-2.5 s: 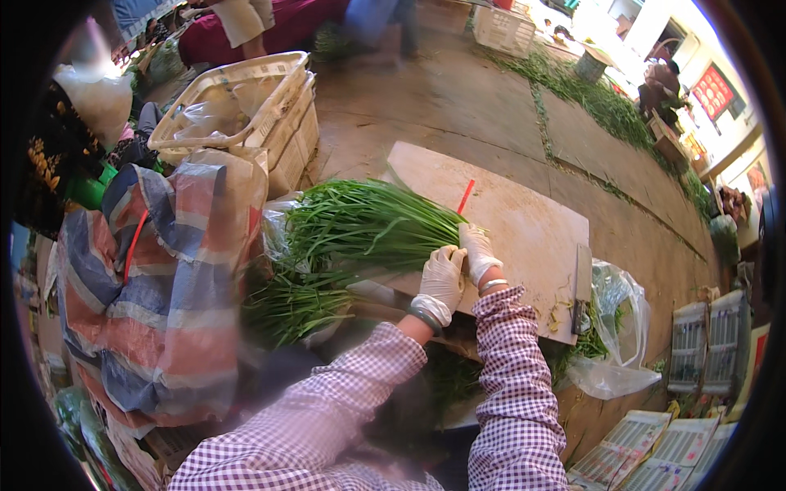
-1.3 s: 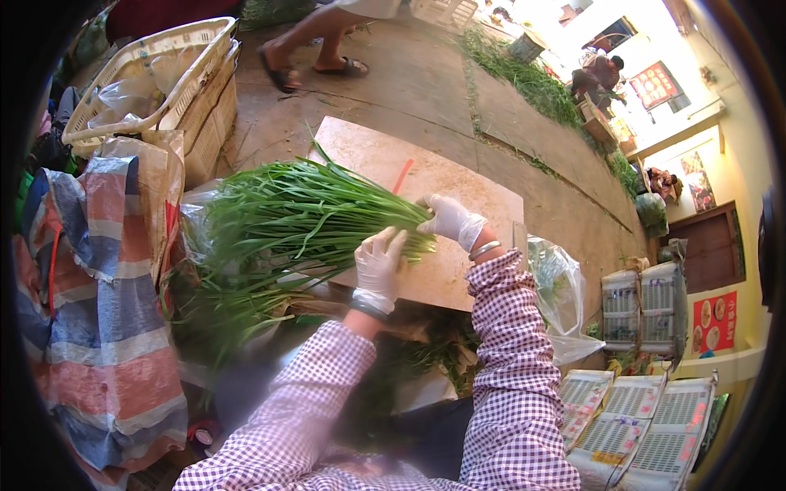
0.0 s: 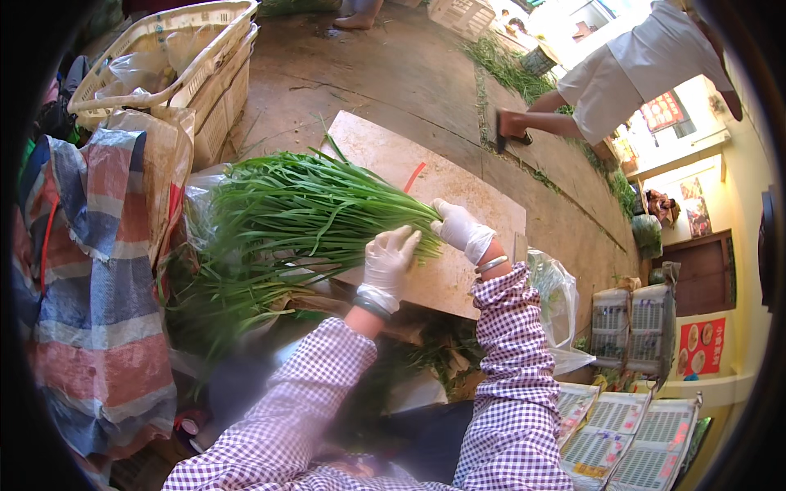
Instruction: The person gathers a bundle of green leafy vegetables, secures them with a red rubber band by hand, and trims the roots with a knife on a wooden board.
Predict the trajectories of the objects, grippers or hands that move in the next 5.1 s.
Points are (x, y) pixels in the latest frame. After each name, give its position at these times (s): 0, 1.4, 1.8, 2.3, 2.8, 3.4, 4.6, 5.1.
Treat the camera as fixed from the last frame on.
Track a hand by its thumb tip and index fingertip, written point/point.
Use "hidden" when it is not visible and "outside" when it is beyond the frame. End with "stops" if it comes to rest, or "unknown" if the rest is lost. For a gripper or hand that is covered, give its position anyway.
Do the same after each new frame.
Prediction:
large bundle of green chives: (325, 214) (315, 215) (322, 215) (329, 211) (328, 212) (326, 210) (342, 209) (322, 208)
small handful of green chives: hidden (470, 114) (486, 203) (484, 224) stops
left hand: (408, 257)/(420, 232) (386, 258)/(401, 209) (388, 259)/(407, 211) (377, 261)/(403, 205) (377, 260)/(400, 205) (377, 258)/(398, 202) (388, 256)/(403, 209) (385, 255)/(397, 200)
right hand: (431, 226)/(431, 215) (584, 155)/(580, 148) (504, 255)/(511, 253) (445, 222)/(451, 208) (427, 228)/(427, 220) (422, 228)/(424, 224) (449, 234)/(444, 219) (401, 233)/(403, 205)

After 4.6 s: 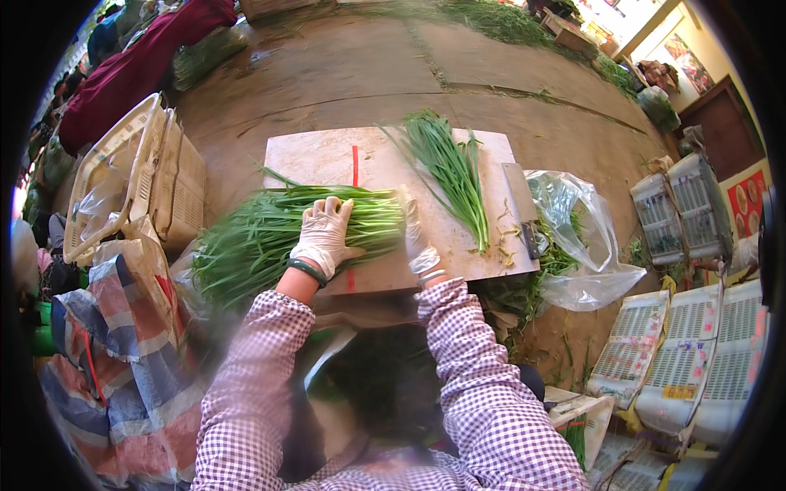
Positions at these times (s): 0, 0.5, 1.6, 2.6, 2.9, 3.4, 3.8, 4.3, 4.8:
large bundle of green chives: (292, 231) (276, 238) (269, 234) (280, 230) (274, 232) (275, 238) (269, 236) (271, 244) (273, 234)
red band: (355, 169) (355, 169) (355, 169) (355, 169) (355, 169) (355, 169) (355, 169) (353, 186) (344, 206)
left hand: (359, 252)/(349, 200) (355, 252)/(338, 195) (338, 254)/(338, 206) (338, 252)/(336, 207) (332, 254)/(328, 209) (340, 265)/(335, 210) (334, 266)/(336, 202) (341, 256)/(340, 218) (348, 248)/(353, 218)
right hand: (405, 202)/(402, 187) (364, 223)/(352, 195) (355, 241)/(348, 204) (405, 187)/(398, 184) (399, 198)/(394, 188) (348, 258)/(344, 205) (355, 242)/(349, 209) (354, 172)/(356, 173) (351, 189)/(360, 189)

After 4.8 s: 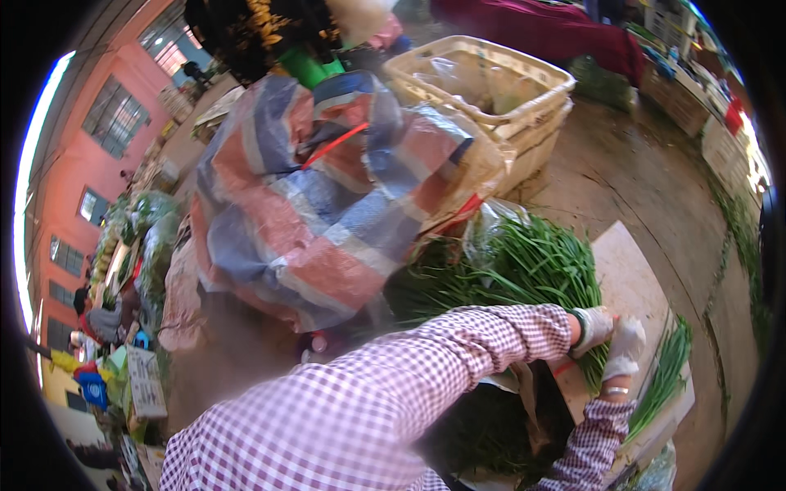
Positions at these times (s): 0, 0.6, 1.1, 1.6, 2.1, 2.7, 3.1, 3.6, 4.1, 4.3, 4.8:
large bundle of green chives: (559, 280) (539, 272) (555, 285) (557, 279) (559, 291) (557, 288) (559, 289) (565, 292) (556, 290) stops
red band: (610, 326) (592, 334) (595, 337) (602, 336) (597, 343) (597, 344) (591, 349) (602, 339) (583, 352) (584, 349) (593, 347)
left hand: (580, 350)/(602, 339) (578, 347)/(607, 327) (569, 349)/(610, 329) (565, 353)/(609, 330) (574, 351)/(606, 332) (574, 358)/(607, 329) (573, 358)/(606, 328) (573, 358)/(603, 329) (566, 359)/(603, 334) (568, 356)/(602, 334) (577, 347)/(604, 334)
right hand: (619, 321)/(621, 326) (567, 373)/(578, 361) (544, 373)/(546, 373) (598, 352)/(600, 350) (563, 371)/(566, 366) (621, 361)/(623, 364) (585, 383)/(590, 380) (596, 364)/(618, 348) (594, 362)/(605, 345) (590, 360)/(610, 341) (588, 355)/(591, 351)

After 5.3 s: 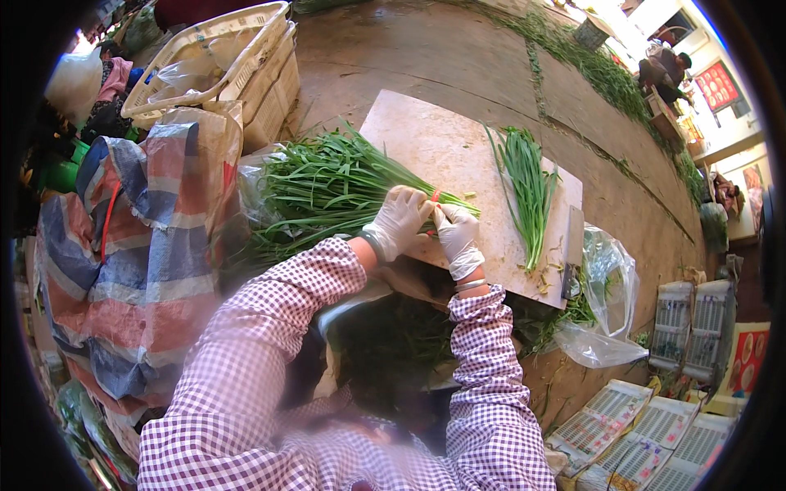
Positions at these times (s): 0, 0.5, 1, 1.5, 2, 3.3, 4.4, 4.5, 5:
large bundle of green chives: (359, 190) (362, 190) (376, 149) (373, 145) (369, 163) (368, 179) (375, 176) (376, 181) (377, 187)
red band: (434, 200) (435, 200) (449, 183) (441, 182) (439, 182) hidden (425, 225) (427, 219) hidden
left hand: (428, 230)/(434, 206) (424, 234)/(425, 231) (455, 162)/(458, 159) (447, 159)/(445, 161) (445, 178)/(446, 171) (443, 226)/(430, 227) (430, 211)/(438, 202) (421, 210)/(435, 194) (429, 213)/(441, 194)
right hand: (433, 208)/(434, 208) (434, 207)/(436, 205) (459, 162)/(461, 158) (448, 164)/(450, 160) (437, 193)/(435, 190) (426, 208)/(431, 197) (430, 248)/(428, 241) (471, 260)/(470, 254) (558, 278)/(567, 273)

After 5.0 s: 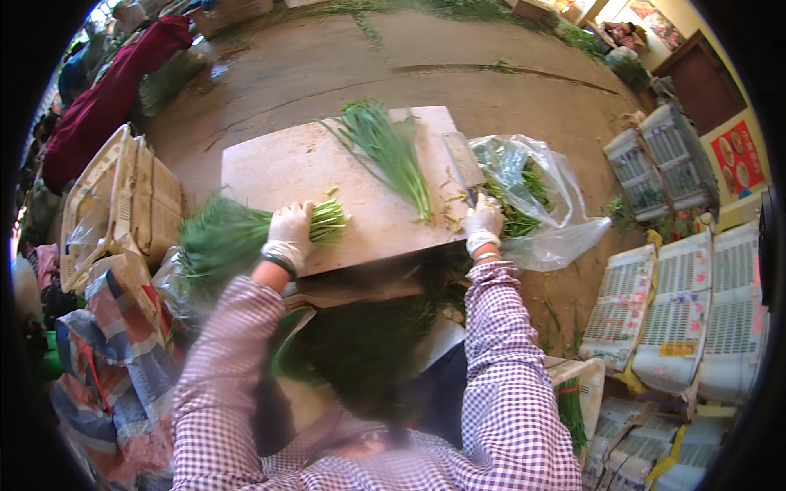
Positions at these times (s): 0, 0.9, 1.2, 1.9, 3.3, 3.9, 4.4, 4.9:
large bundle of green chives: (252, 236) (251, 252) (256, 251) (255, 253) (236, 277) (300, 363) (364, 404) (395, 424)
red band: hidden hidden hidden hidden (252, 281) (271, 354) (356, 393) (386, 428)
steel cleaver with dark handle: (464, 167) (432, 210) (356, 232) (347, 235) (350, 249) (365, 208) stops
left hand: (308, 228)/(307, 207) (315, 229)/(312, 213) (336, 243)/(326, 208) (320, 221)/(319, 215) (270, 275)/(248, 236) (293, 356)/(264, 315) (375, 404)/(362, 364) (413, 429)/(394, 378)
right hand: (473, 206)/(480, 197) (431, 263)/(433, 257) (380, 283)/(385, 275) (368, 269)/(368, 274) (389, 255)/(381, 250) (389, 242)/(390, 218) (419, 253)/(413, 225) (410, 410)/(404, 343)

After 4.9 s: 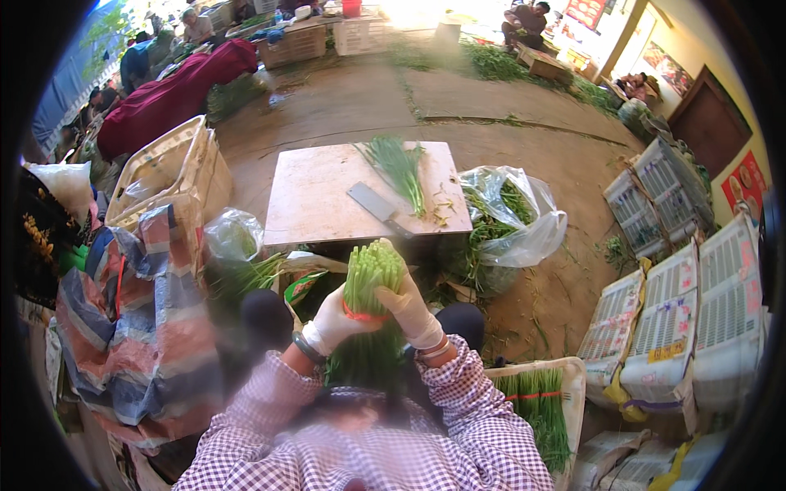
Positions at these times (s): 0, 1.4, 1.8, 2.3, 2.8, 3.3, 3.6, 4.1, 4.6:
large bundle of green chives: (368, 313) (388, 312) (384, 271) (379, 291) (379, 277) (382, 289) (385, 293) stops
red band: (361, 315) (377, 328) (406, 350) (391, 339) (376, 353) (375, 365) (375, 369) (367, 372) (368, 374)
left hand: (382, 325)/(376, 282) (397, 334)/(384, 293) (381, 323)/(411, 309) (364, 321)/(367, 302) (360, 281)/(370, 279) (369, 294)/(379, 290) (375, 301)/(380, 293) (386, 307)/(387, 294) (390, 311)/(392, 295)
right hand: (380, 285)/(384, 244) (400, 337)/(429, 271) (416, 307)/(389, 309) (396, 304)/(375, 307) (390, 293)/(395, 277) (395, 303)/(398, 292) (415, 291)/(428, 271) (383, 270)/(370, 258) (391, 259)/(392, 258)

